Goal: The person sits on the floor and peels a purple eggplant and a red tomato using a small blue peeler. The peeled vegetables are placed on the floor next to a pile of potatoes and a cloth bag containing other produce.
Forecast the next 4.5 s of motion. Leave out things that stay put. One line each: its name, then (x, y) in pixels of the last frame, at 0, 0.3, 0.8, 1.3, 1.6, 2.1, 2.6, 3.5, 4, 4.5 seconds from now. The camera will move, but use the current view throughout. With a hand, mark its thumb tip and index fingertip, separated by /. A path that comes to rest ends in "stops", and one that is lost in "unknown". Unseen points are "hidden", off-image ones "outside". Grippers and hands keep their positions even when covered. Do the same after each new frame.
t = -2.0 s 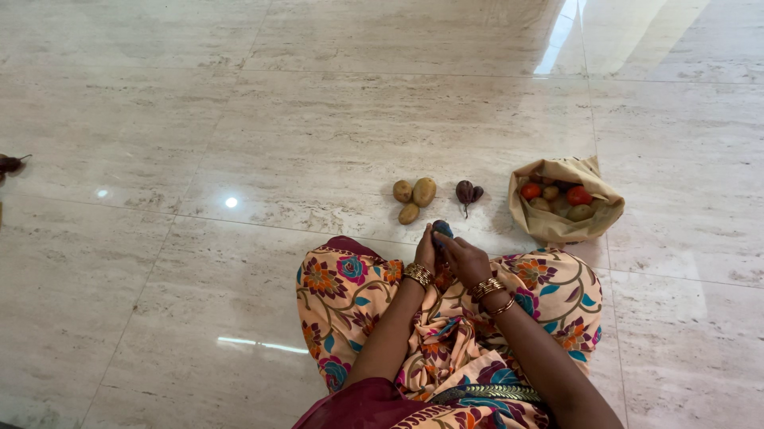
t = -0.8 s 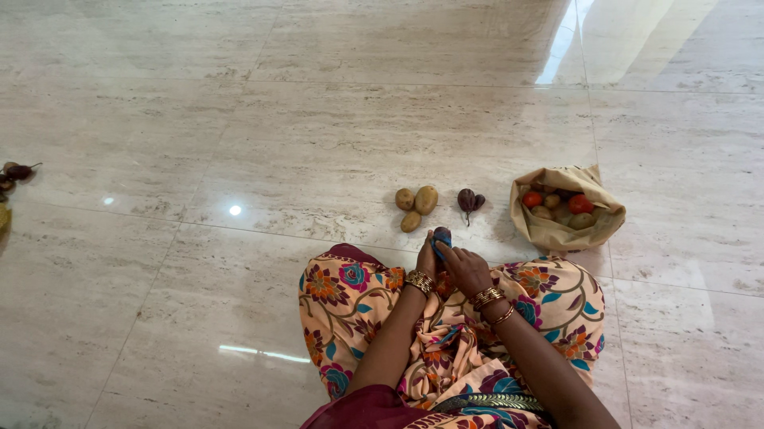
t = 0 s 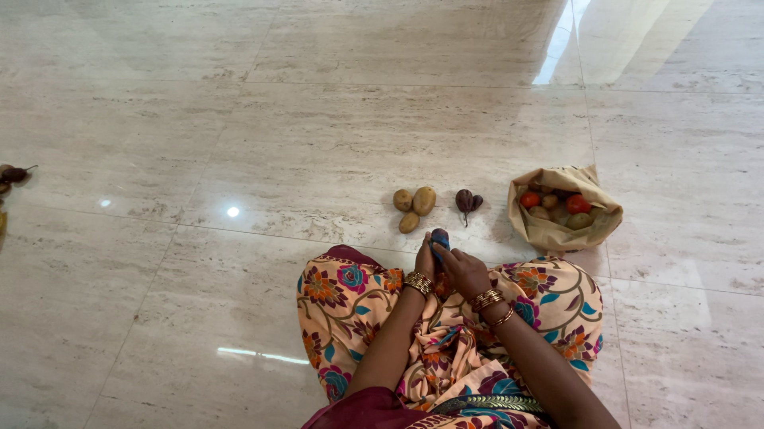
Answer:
small purple eggplant: (438, 238) (438, 249) (441, 249) (445, 247) (448, 244) (435, 235) (449, 251) (440, 254) (432, 253) (433, 255)
small blue peeler: (439, 243) (444, 240) (447, 237) (450, 232) (456, 231) (437, 242) (455, 231) (446, 238) (442, 240) (441, 244)
left hand: (425, 229)/(443, 238) (432, 231)/(447, 241) (433, 231)/(450, 244) (438, 231)/(451, 245) (437, 231)/(450, 249) (419, 228)/(437, 228) (445, 233)/(450, 242) (430, 235)/(441, 255) (424, 235)/(437, 252) (424, 238)/(434, 244)
right hand: (445, 262)/(436, 243) (448, 256)/(441, 238) (450, 254)/(445, 237) (454, 250)/(449, 232) (459, 242)/(454, 226) (442, 258)/(432, 243) (457, 241)/(454, 224) (450, 254)/(444, 237) (446, 257)/(439, 240) (444, 260)/(437, 245)

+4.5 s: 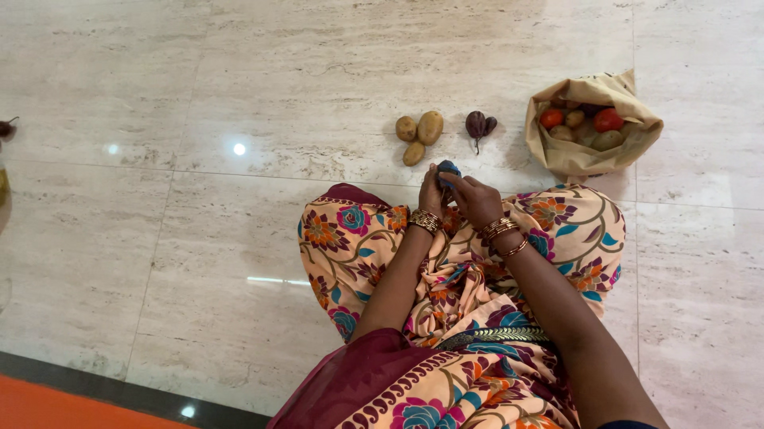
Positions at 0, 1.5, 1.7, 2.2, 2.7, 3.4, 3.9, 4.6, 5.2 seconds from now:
small purple eggplant: (443, 182) (442, 172) (441, 168) (447, 175) (451, 175) (495, 140) (495, 135) stops
small blue peeler: (448, 172) (448, 168) (442, 177) (459, 168) (453, 164) (498, 142) (498, 134) hidden hidden
left hand: (431, 165)/(443, 170) (432, 165)/(450, 172) (428, 165)/(448, 164) (437, 165)/(454, 168) (443, 162)/(454, 162) (464, 170)/(465, 161) (467, 176)/(472, 173) stops
right hand: (453, 189)/(443, 173) (450, 186)/(446, 164) (447, 196)/(438, 176) (458, 177)/(459, 155) (456, 177)/(455, 152) (488, 147)/(498, 123) (489, 135)/(502, 117) (503, 128)/(512, 116) (608, 116)/(609, 108)

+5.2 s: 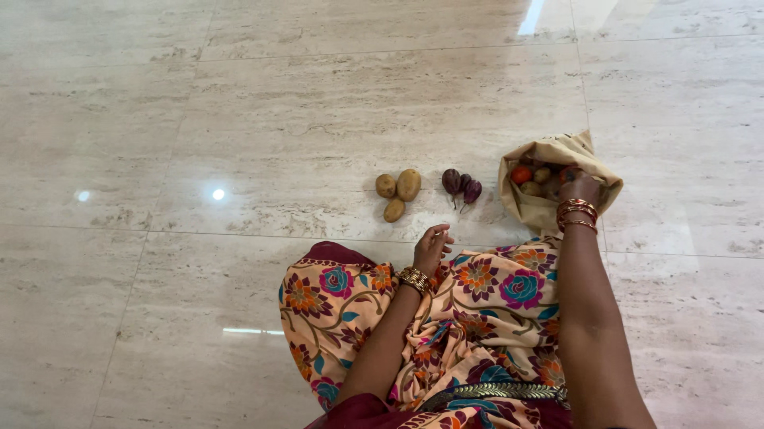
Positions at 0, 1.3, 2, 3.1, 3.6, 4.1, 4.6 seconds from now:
small blue peeler: hidden hidden hidden (470, 224) (470, 222) (424, 227) (446, 221)
red tomato: (522, 174) (522, 174) hidden (435, 221) (433, 225) (422, 233) (432, 224)
left hand: (445, 233)/(449, 227) (447, 236)/(450, 230) (446, 234)/(449, 227) (449, 229)/(431, 213) (445, 233)/(425, 216) stops
right hand: (569, 176)/(570, 169) (557, 154)/(558, 155) (516, 170)/(515, 169) (460, 232)/(466, 207) (461, 224)/(473, 213) (440, 243)/(431, 233) (448, 230)/(442, 212)

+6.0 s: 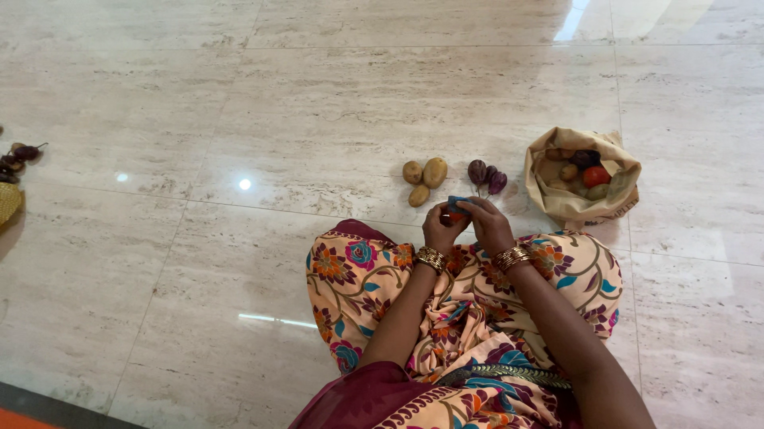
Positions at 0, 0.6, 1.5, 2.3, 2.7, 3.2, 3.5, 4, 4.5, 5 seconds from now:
left hand: (468, 217)/(453, 206) (463, 214)/(450, 199) (461, 214)/(443, 197) (458, 217)/(444, 204) (449, 213)/(445, 200) (457, 217)/(454, 201) (447, 209)/(442, 201) (451, 214)/(453, 202) (447, 210)/(449, 198) (462, 221)/(454, 200)

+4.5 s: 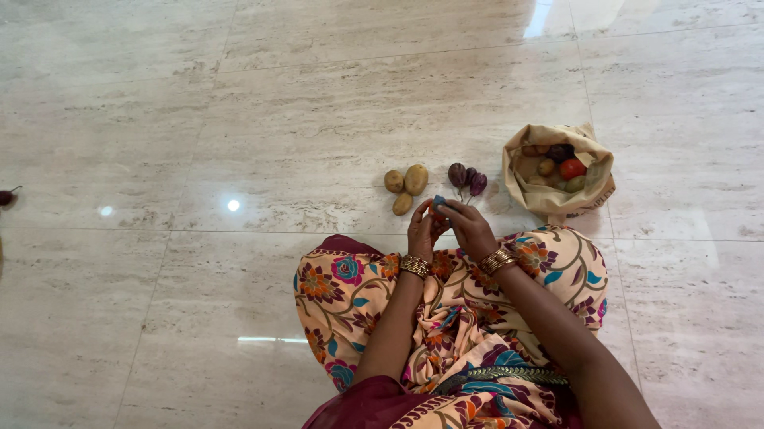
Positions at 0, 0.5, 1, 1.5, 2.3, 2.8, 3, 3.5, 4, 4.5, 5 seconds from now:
small blue peeler: (439, 203) (442, 202) (450, 207) (438, 207) (440, 211) (457, 209) (456, 208) (441, 210) (458, 209) (446, 208) (448, 206)
left hand: (430, 211)/(432, 199) (447, 220)/(437, 201) (450, 221)/(435, 205) (448, 221)/(436, 208) (446, 218)/(433, 206) (452, 221)/(438, 205) (451, 221)/(436, 205) (446, 219)/(433, 206) (455, 225)/(440, 207) (449, 222)/(433, 200) (456, 226)/(443, 206)

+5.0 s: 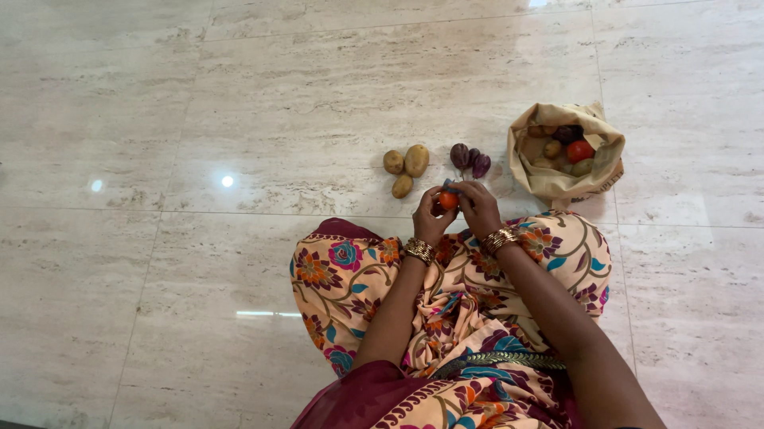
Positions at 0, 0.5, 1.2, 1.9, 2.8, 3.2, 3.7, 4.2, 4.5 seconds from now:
small blue peeler: (449, 187) (448, 185) (457, 186) (447, 187) (449, 182) (438, 190) (464, 182) (439, 187) (456, 182)
red tomato: (448, 199) (442, 195) (448, 196) (441, 193) (444, 192) (435, 196) (451, 190) (430, 189) (449, 191)
left hand: (457, 208)/(443, 187) (454, 201)/(437, 186) (458, 204)/(445, 184) (458, 197)/(444, 174) (458, 198)/(443, 178) (453, 198)/(439, 176) (462, 201)/(446, 179) (448, 193)/(431, 180) (461, 200)/(445, 183)

